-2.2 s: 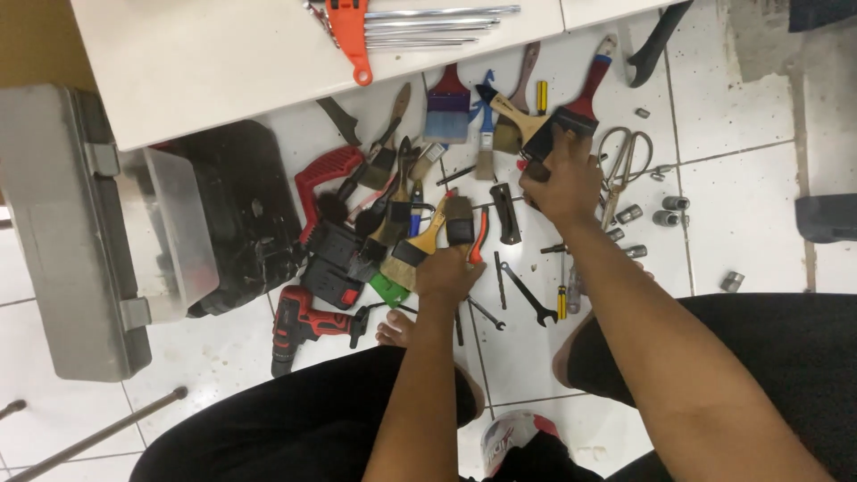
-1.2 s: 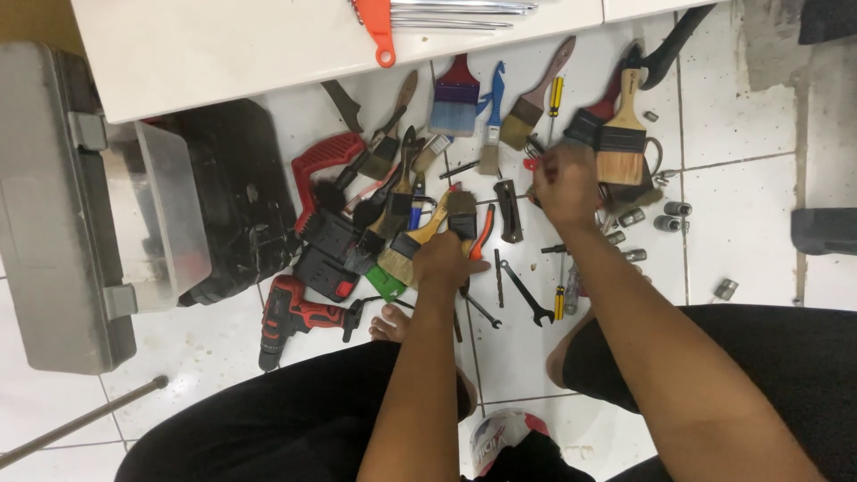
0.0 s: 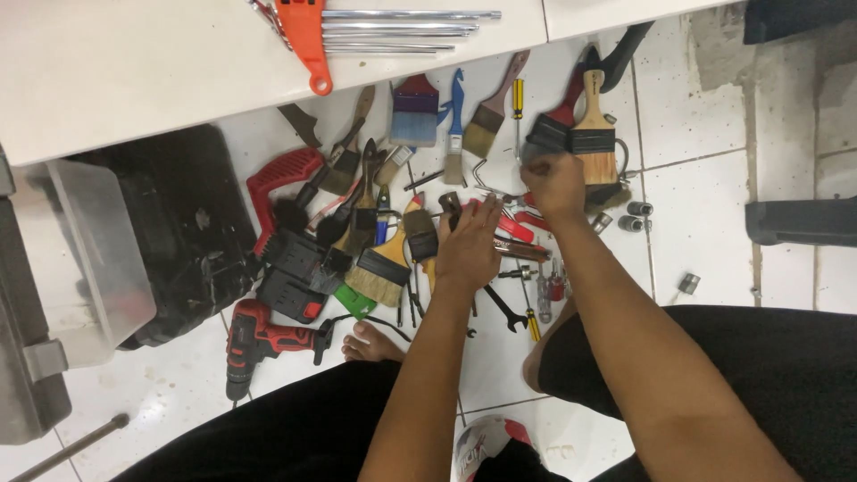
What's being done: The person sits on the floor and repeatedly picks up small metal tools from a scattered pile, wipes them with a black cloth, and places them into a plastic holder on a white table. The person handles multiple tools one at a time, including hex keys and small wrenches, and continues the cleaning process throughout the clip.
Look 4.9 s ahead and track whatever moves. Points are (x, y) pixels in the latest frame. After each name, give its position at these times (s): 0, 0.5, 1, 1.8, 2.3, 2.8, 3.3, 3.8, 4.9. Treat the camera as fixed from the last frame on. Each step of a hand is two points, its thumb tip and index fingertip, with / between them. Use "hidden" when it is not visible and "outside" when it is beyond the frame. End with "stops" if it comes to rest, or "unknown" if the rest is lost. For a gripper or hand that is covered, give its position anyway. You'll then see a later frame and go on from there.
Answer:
small silver hex key: hidden (500, 169) (453, 167) (414, 265) (429, 285) (481, 303) (439, 330) (363, 380) hidden
black cloth: hidden hidden outside outside (575, 88) (491, 176) (489, 179) (452, 241) (450, 281)
left hand: (490, 249)/(499, 207) (472, 217)/(473, 188) (455, 158)/(456, 149) (408, 285)/(429, 258) (412, 290)/(424, 255) (493, 315)/(505, 312) (485, 295)/(512, 305) (349, 398)/(373, 334) (395, 294)/(410, 294)
right hand: (522, 169)/(526, 167) (507, 182)/(513, 180) (445, 171)/(462, 179) outside (670, 201)/(600, 187) (489, 285)/(472, 254) (494, 297)/(477, 294) (449, 386)/(403, 391) (433, 425)/(400, 417)

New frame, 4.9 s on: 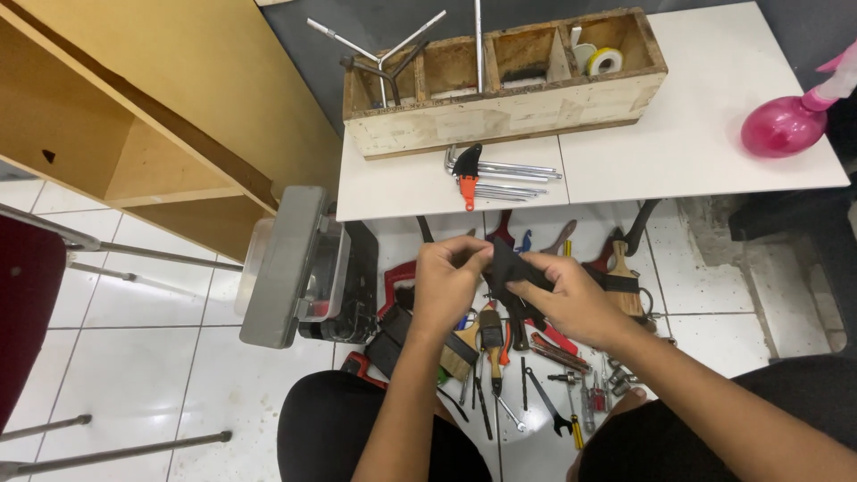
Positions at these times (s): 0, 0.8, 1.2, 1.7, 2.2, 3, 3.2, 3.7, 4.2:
small silver hex key: hidden (460, 236) (516, 260) (528, 262) (519, 262) hidden hidden hidden (526, 258)
black cloth: (513, 273) (511, 285) (539, 235) (547, 233) (537, 232) (529, 258) (531, 260) (534, 262) (546, 228)
left hand: (496, 247)/(501, 247) (451, 224)/(462, 225) (509, 252)/(520, 261) (522, 271)/(539, 272) (511, 258)/(525, 260) (506, 253)/(504, 241) (509, 257)/(518, 249) (517, 259)/(518, 237) (523, 267)/(522, 295)
right hand: (505, 280)/(493, 281) (502, 301)/(496, 305) (532, 244)/(530, 235) (533, 243)/(535, 228) (536, 257)/(535, 234) (516, 261)/(512, 263) (503, 263)/(502, 265) (514, 268)/(516, 281) (536, 228)/(532, 241)

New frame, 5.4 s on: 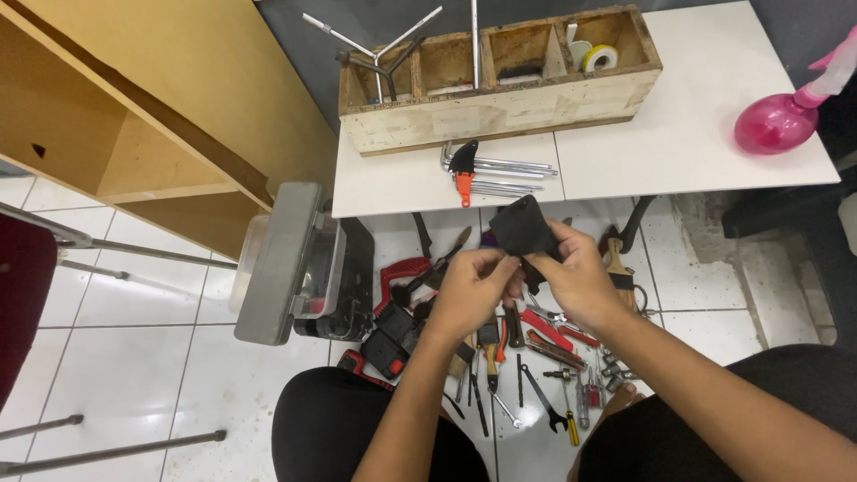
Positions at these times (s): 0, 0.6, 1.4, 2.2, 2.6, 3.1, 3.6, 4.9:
small silver hex key: hidden hidden (410, 225) (492, 258) (512, 268) (518, 304) (521, 305) (511, 279)
black cloth: (525, 230) (513, 253) (527, 240) (596, 160) stops
left hand: (519, 258)/(525, 279) (493, 237)/(496, 226) (383, 202)/(381, 199) (483, 240)/(482, 239) (511, 253)/(508, 251) (459, 186)/(434, 186) (448, 176)/(446, 181) (447, 168)/(434, 160)
right hand: (516, 248)/(510, 229) (504, 263)/(490, 257) (532, 268)/(520, 256) (505, 234)/(492, 254) (508, 290)/(496, 290) (530, 325)/(539, 331) (536, 324)/(540, 328) (533, 290)/(527, 295)

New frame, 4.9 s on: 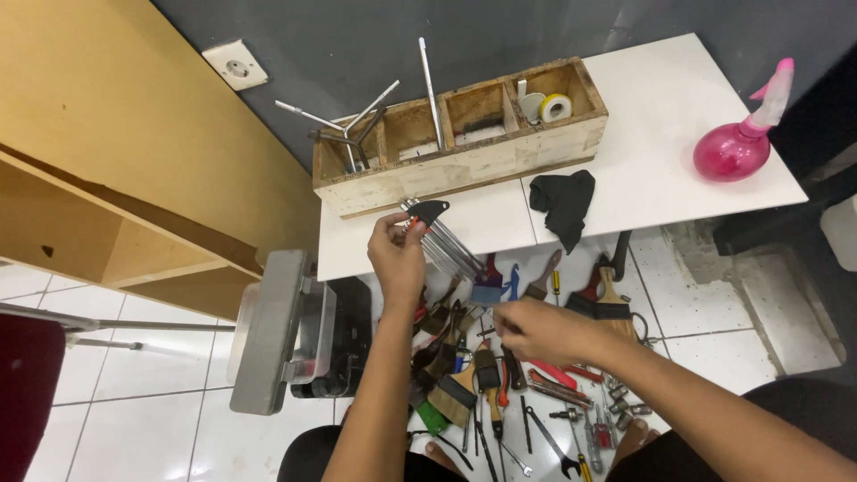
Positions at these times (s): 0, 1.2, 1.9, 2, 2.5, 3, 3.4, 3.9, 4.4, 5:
small silver hex key: (490, 331) hidden (573, 310) (568, 305) (551, 304) (547, 291) (525, 308) (524, 304) (521, 307) (521, 311)
hex key set in orange and black holder: (430, 230) (493, 306) (491, 308) (486, 308) (446, 306) (472, 320) (498, 335) (500, 334) (500, 336) (507, 340)
left hand: (420, 227)/(408, 220) (498, 332)/(481, 302) (488, 321)/(485, 314) (486, 317)/(478, 321) (450, 303)/(446, 309) (471, 318)/(469, 314) (500, 329)/(498, 330) (501, 329)/(498, 329) (502, 329)/(497, 334) (510, 338)/(504, 338)
right hand: (511, 342)/(508, 346) (519, 303)/(539, 320) (518, 307)/(548, 331) (516, 308)/(538, 328) (507, 317)/(544, 319) (551, 290)/(527, 278) (519, 309)/(509, 302) (517, 302)/(507, 295) (513, 308)/(503, 298) (515, 307)/(508, 309)

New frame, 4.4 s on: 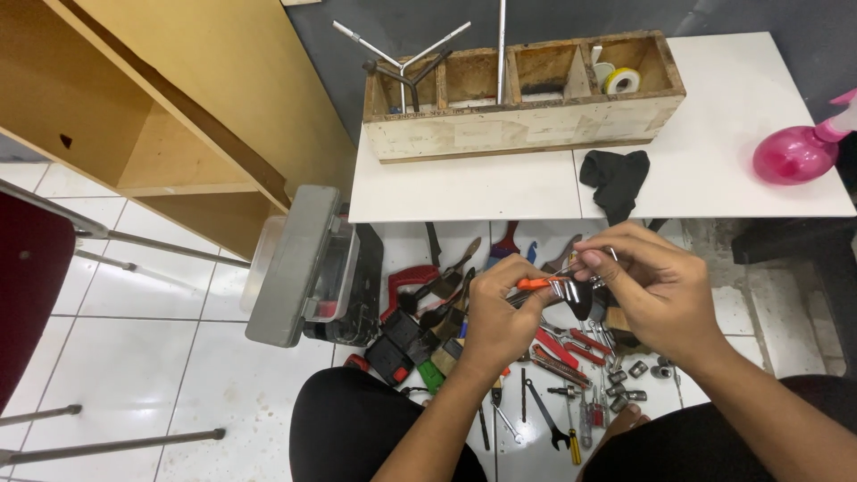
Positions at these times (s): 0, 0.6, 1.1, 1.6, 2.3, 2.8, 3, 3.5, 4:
small silver hex key: (595, 261) (593, 265) (564, 282) (566, 268) (557, 276) (550, 282) stops
hex key set in orange and black holder: (565, 288) (569, 295) (564, 297) (558, 286) (552, 291) (553, 284) (540, 283) (543, 286) (557, 282)
left hand: (556, 286)/(551, 290) (560, 296)/(556, 295) (557, 294)/(558, 294) (546, 286)/(548, 283) (562, 287)/(559, 290) (545, 279)/(547, 280) (540, 276)/(546, 281) (539, 281)/(549, 283) (543, 284)/(549, 276)
right hand: (586, 261)/(576, 250) (588, 260)/(578, 262) (565, 271)/(553, 271) (575, 280)/(565, 264) (561, 288)/(565, 308) (551, 300)/(546, 278) (545, 309)/(535, 286) (544, 298)/(540, 288) (573, 289)/(579, 234)

